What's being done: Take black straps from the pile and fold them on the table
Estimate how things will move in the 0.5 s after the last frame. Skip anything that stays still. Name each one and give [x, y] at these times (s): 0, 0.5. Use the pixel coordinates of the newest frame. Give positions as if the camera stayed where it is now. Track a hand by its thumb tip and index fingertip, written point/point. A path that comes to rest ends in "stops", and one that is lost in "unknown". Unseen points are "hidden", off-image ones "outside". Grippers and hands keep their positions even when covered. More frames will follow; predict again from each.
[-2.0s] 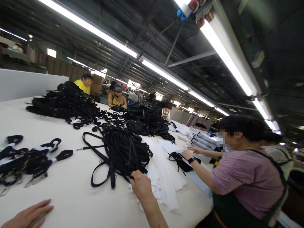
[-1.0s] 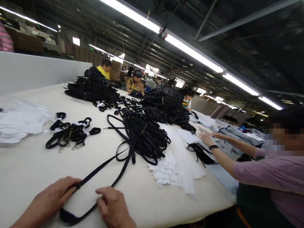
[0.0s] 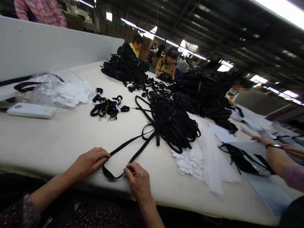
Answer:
black strap with metal clasps: [113, 176] [122, 168]
right hand: [127, 168]/[126, 169] [134, 164]/[141, 154]

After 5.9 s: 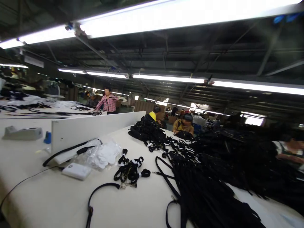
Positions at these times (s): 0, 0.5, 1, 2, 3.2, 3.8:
black strap with metal clasps: hidden [102, 225] outside outside outside outside

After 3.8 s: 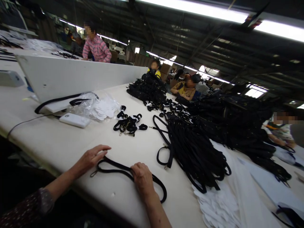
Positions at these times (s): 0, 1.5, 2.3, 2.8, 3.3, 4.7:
black strap with metal clasps: [124, 169] [129, 177] [126, 175] [135, 178] [135, 178] [115, 166]
left hand: [107, 153]/[111, 149] [110, 162]/[110, 163] [115, 168]/[122, 159] [130, 172]/[133, 173] [131, 171]/[133, 173] [117, 150]/[120, 155]
right hand: [134, 169]/[132, 171] [145, 179]/[138, 175] [138, 182]/[134, 181] [144, 185]/[141, 180] [154, 186]/[145, 179] [125, 169]/[123, 168]

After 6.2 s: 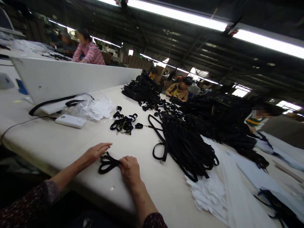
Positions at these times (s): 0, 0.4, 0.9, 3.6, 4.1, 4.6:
black strap with metal clasps: [112, 163] [118, 163] [122, 167] hidden hidden hidden
white paper wrapper band: hidden hidden hidden hidden [206, 202] [187, 168]
left hand: [107, 148]/[113, 146] [116, 166]/[121, 162] [118, 164]/[120, 164] unknown
right hand: [119, 165]/[119, 162] [120, 165]/[119, 161] [157, 190]/[156, 180] [210, 217]/[205, 211] [213, 209]/[206, 204] [188, 181]/[189, 168]

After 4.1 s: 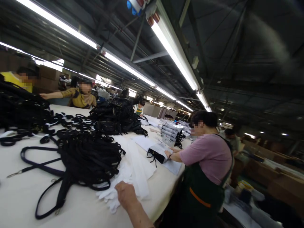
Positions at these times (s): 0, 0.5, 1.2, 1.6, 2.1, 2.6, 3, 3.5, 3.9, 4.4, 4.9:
white paper wrapper band: [115, 189] [79, 185] outside outside outside outside outside outside outside outside outside
right hand: [120, 189]/[116, 190] [82, 198]/[83, 182] outside outside outside outside outside outside outside outside unknown

